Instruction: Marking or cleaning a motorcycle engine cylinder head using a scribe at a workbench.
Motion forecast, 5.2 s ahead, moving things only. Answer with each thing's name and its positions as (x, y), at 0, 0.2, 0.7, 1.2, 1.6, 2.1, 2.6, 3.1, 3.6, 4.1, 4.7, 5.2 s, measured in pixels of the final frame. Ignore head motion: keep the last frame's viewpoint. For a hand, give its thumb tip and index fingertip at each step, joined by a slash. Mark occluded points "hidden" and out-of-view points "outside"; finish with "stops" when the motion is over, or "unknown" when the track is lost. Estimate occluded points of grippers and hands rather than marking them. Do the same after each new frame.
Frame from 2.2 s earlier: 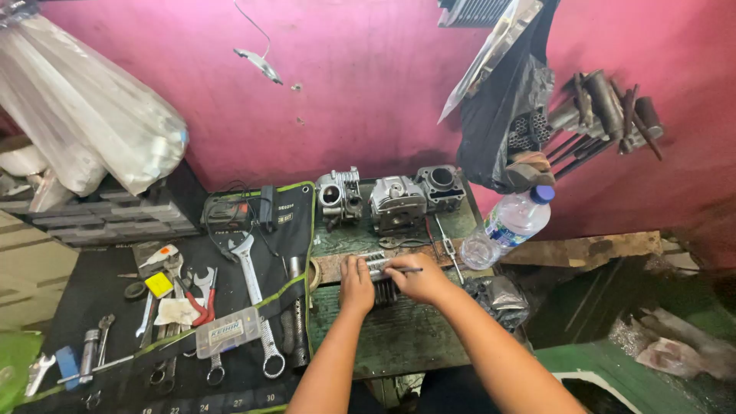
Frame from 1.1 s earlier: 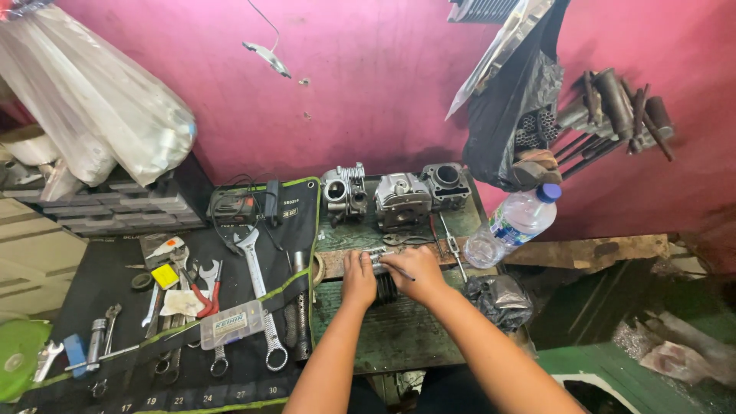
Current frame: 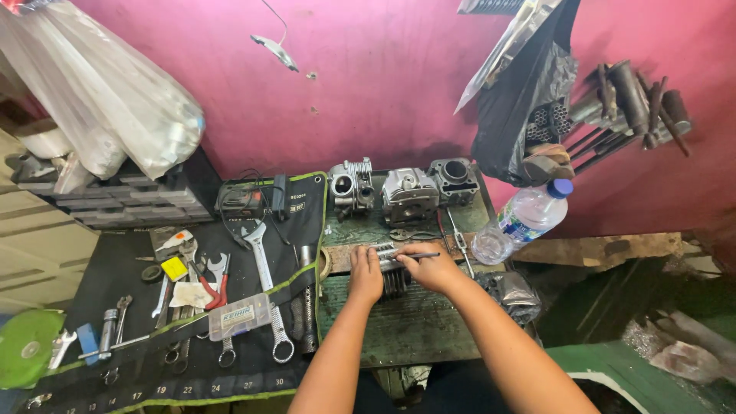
thin metal scribe: (419, 256) (416, 258) (410, 268) (406, 272) (405, 259) (415, 255) (395, 258) (391, 258) (396, 257) (405, 252) (419, 253) (404, 255)
right hand: (399, 257)/(395, 254) (398, 259)/(394, 256) (393, 265)/(387, 265) (390, 268)/(386, 264) (390, 260)/(387, 257) (394, 257)/(388, 255) (383, 258)/(380, 254) (380, 262)/(378, 259) (385, 261)/(381, 258) (389, 260)/(385, 260) (398, 249)/(391, 235) (389, 259)/(385, 257)

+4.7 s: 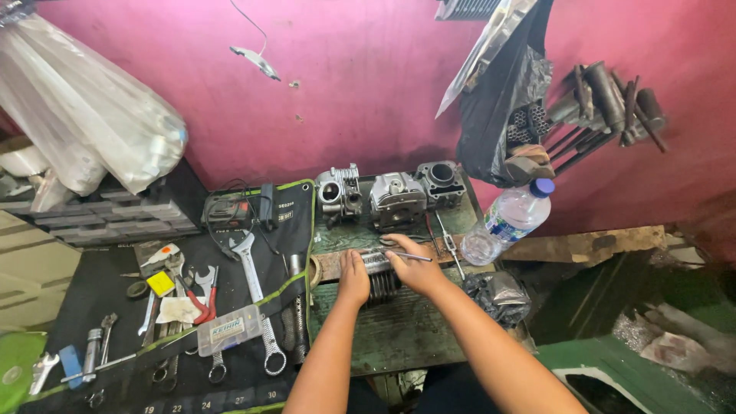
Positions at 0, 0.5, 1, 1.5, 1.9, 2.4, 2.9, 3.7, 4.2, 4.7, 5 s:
thin metal scribe: (409, 256) (394, 259) (409, 250) (398, 252) (397, 259) (407, 266) (417, 269) (408, 310) (408, 303) (413, 305) (423, 310)
left hand: (353, 249)/(355, 247) (353, 248)/(354, 246) (355, 250)/(356, 248) (356, 251)/(361, 252) (356, 250)/(358, 249) (361, 256)/(367, 256) (386, 297)/(375, 254) (379, 306)/(376, 252) (379, 305)/(375, 253) stops
right hand: (388, 253)/(381, 240) (380, 264)/(376, 262) (391, 251)/(385, 249) (388, 258)/(384, 257) (386, 264)/(382, 261) (394, 262)/(387, 260) (398, 263)/(390, 258) (396, 299)/(389, 291) (397, 288)/(389, 280) (401, 288)/(393, 280) (409, 299)/(402, 286)

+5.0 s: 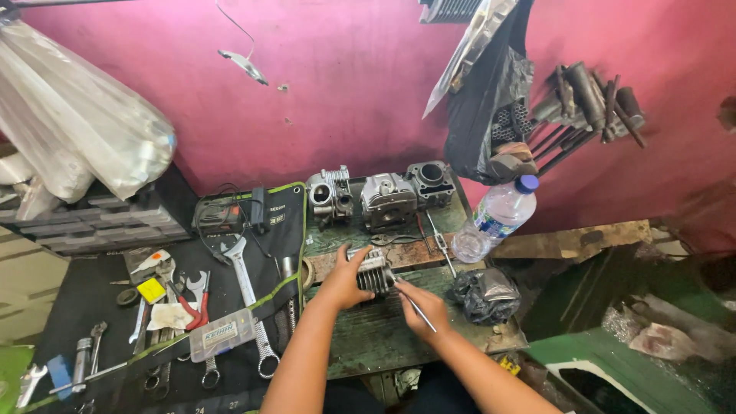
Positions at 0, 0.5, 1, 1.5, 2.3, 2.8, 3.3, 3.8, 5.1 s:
thin metal scribe: (416, 308) (415, 298) (411, 293) (411, 284) (408, 292) (398, 275) (393, 278) (396, 267) (393, 276)
right hand: (402, 297)/(395, 284) (401, 296)/(393, 293) (399, 293)/(394, 291) (398, 286)/(392, 285) (390, 281)/(384, 276) (387, 275)/(385, 273) (385, 278)/(383, 278) stops

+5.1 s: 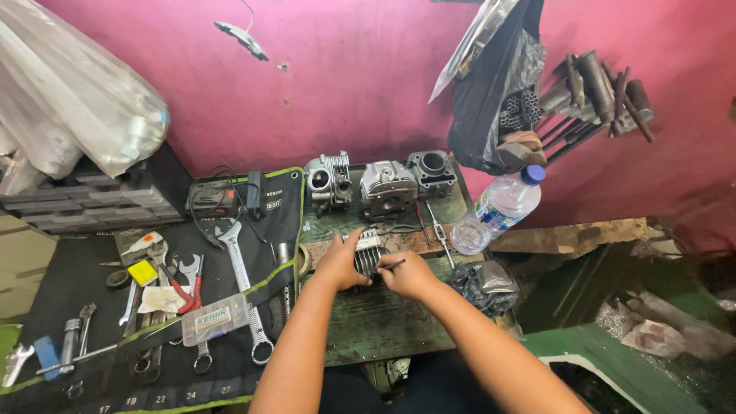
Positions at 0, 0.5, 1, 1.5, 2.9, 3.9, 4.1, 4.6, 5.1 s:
finned metal engine cylinder: (367, 258) (368, 259) (366, 258) (366, 257) (370, 274) (373, 267) (369, 265) stops
thin metal scribe: (391, 266) (392, 272) (383, 264) (389, 287) (421, 273) (419, 273) (415, 273) (413, 287) (404, 281)
left hand: (372, 285)/(362, 229) (369, 286)/(365, 231) (368, 288)/(365, 232) (368, 285)/(359, 226) (364, 265)/(346, 249) (382, 296)/(364, 244) (372, 291)/(359, 243) stops
right hand: (380, 269)/(378, 268) (378, 268)/(375, 267) (377, 269)/(374, 265) (381, 282)/(375, 282) (405, 264)/(395, 256) (404, 262)/(395, 252) (399, 264)/(393, 254) (397, 275)/(387, 265) (389, 267)/(382, 258)

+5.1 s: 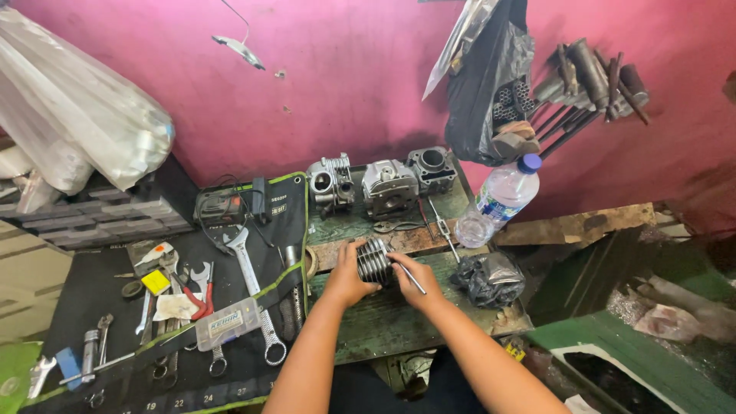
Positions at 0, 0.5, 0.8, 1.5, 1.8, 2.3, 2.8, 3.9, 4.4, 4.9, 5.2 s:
finned metal engine cylinder: (373, 261) (374, 262) (374, 262) (373, 262) (372, 261) (374, 258) (386, 270) (389, 266) stops
thin metal scribe: (411, 277) (413, 276) (413, 274) (414, 273) (413, 273) (417, 269) (421, 264) (423, 302) (427, 278) (435, 277) (435, 273)
left hand: (379, 286)/(364, 244) (379, 286)/(364, 244) (380, 285)/(364, 244) (380, 285)/(363, 241) (382, 284)/(357, 236) (380, 275)/(353, 241) (376, 263)/(361, 246) stops
right hand: (395, 264)/(387, 255) (397, 262)/(388, 253) (397, 262)/(389, 252) (397, 261)/(390, 252) (396, 263)/(389, 252) (398, 268)/(395, 250) (405, 256)/(399, 243) (410, 289)/(403, 277) (411, 269)/(405, 261) (416, 270)/(412, 271) (417, 273)/(418, 279)

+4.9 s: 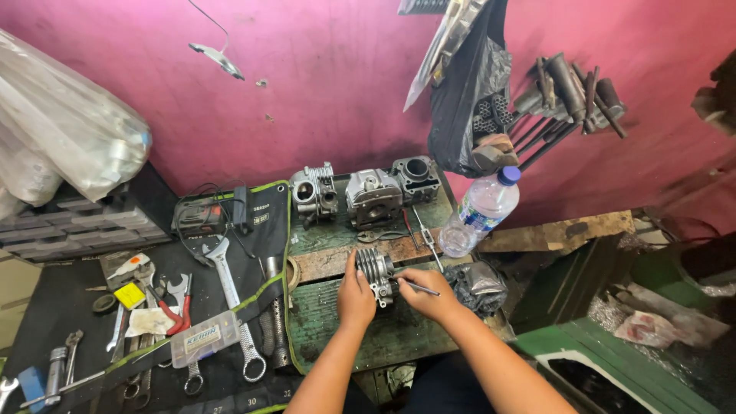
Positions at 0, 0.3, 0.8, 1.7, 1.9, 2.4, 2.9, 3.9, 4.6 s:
finned metal engine cylinder: (375, 275) (375, 277) (374, 276) (359, 272) stops
thin metal scribe: (419, 287) (419, 284) (414, 281) (394, 284) (395, 281) (397, 281) (395, 283) (404, 276) (396, 286)
left hand: (358, 274)/(354, 249) (359, 277)/(357, 252) (357, 276)/(352, 256) (345, 277)/(340, 255) (345, 278)/(341, 255) (346, 277)/(341, 255) (345, 276)/(339, 255) (344, 273)/(338, 252) (341, 267)/(335, 248)
right hand: (400, 281)/(396, 281) (401, 284)/(402, 290) (396, 280)/(394, 283) (380, 284)/(379, 286) (381, 283)/(379, 286) (381, 279)/(379, 282) (382, 281)/(381, 284) (386, 274)/(381, 276) (379, 285)/(376, 287)

